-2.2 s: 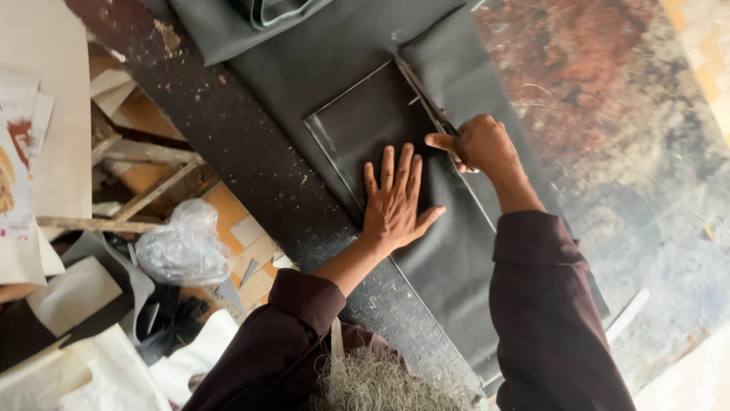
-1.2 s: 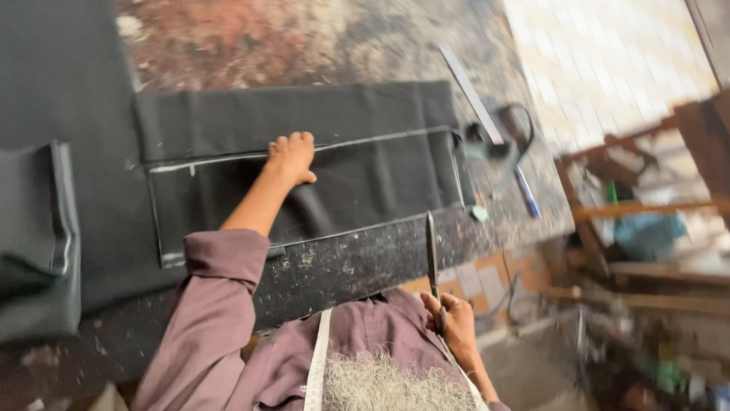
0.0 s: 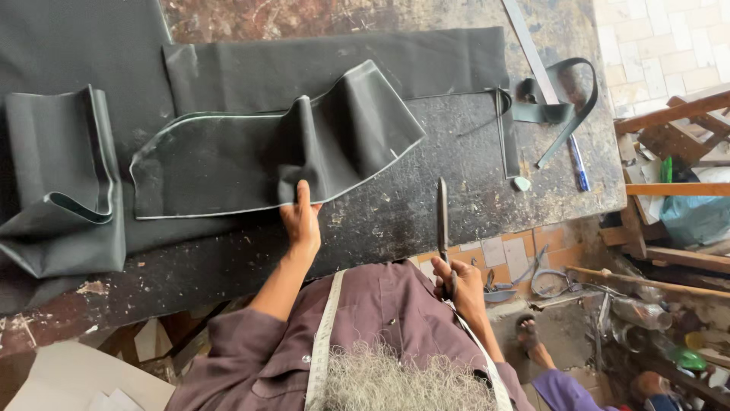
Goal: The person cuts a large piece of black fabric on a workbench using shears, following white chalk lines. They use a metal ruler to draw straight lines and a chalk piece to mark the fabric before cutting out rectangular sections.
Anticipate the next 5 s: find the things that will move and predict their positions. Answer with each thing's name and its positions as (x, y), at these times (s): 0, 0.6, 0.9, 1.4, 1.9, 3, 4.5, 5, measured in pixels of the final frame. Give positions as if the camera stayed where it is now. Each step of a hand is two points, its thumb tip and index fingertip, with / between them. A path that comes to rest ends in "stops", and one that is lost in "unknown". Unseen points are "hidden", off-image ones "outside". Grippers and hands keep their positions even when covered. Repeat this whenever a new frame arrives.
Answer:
large metal shears: (444, 242) (434, 234) (447, 226) (476, 184) (476, 184) (476, 184) (444, 233) (403, 226)
chalk-outlined black fabric panel: (279, 154) (274, 153) (260, 159) (268, 157) stops
left hand: (301, 186)/(307, 193) (391, 181)/(392, 165) (385, 176)/(386, 171) (386, 173)/(384, 163) (380, 173)/(377, 166) (384, 174)/(385, 165) (385, 168)/(387, 165) (390, 164)/(390, 160)
right hand: (436, 259)/(436, 274) (430, 256)/(431, 275) (429, 247)/(437, 262) (434, 159)/(436, 155) (423, 149)/(430, 150) (433, 151)/(436, 152) (427, 245)/(421, 265) (406, 237)/(398, 261)

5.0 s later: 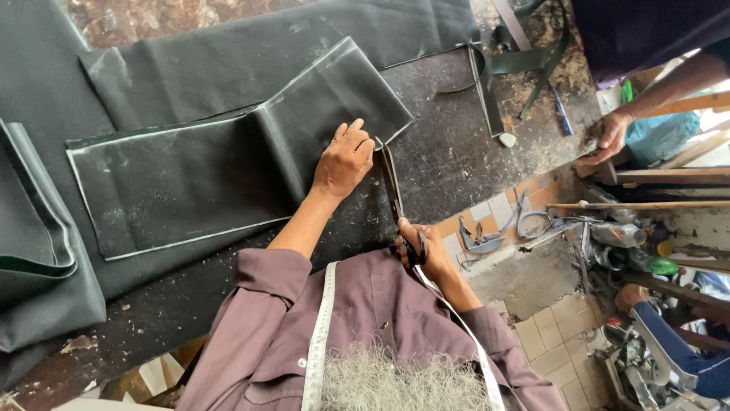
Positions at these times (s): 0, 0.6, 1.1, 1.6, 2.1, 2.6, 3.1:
large metal shears: (398, 208) (409, 222) (438, 226) (445, 228) (464, 158) (409, 116) (409, 116)
chalk-outlined black fabric panel: (242, 166) (247, 165) (252, 176) (258, 177) (261, 184) (294, 178) (261, 207)
left hand: (370, 147)/(369, 144) (370, 159)/(372, 155) (372, 182)/(373, 182) (380, 189)/(382, 186) (375, 196)/(377, 194) (324, 225)/(324, 194) (178, 259)/(157, 257)
right hand: (402, 217)/(399, 243) (420, 234)/(420, 260) (448, 243)/(458, 258) (453, 250)/(472, 258) (469, 192)/(480, 181) (422, 176)/(423, 161) (319, 187)/(318, 173)

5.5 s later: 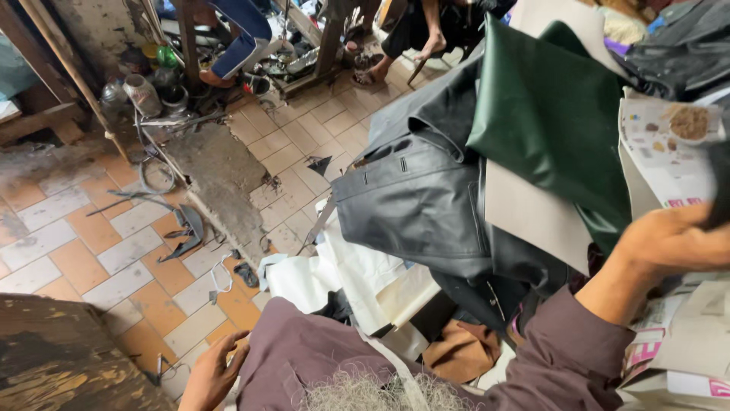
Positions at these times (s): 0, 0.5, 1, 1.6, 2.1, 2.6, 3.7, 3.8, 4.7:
chalk-outlined black fabric panel: (716, 183) (565, 99) (329, 248) (370, 299) hidden hidden hidden hidden hidden
left hand: (245, 348)/(243, 334) (240, 355)/(235, 342) (206, 352)/(197, 336) (177, 405)/(169, 387) outside outside outside outside outside
right hand: (728, 195)/(721, 192) (595, 132)/(579, 100) (356, 238)/(346, 221) (366, 291)/(366, 292) (320, 344)/(323, 332) (89, 311)/(78, 308) (66, 320)/(36, 309) (67, 318)/(38, 306) (59, 317)/(30, 305)

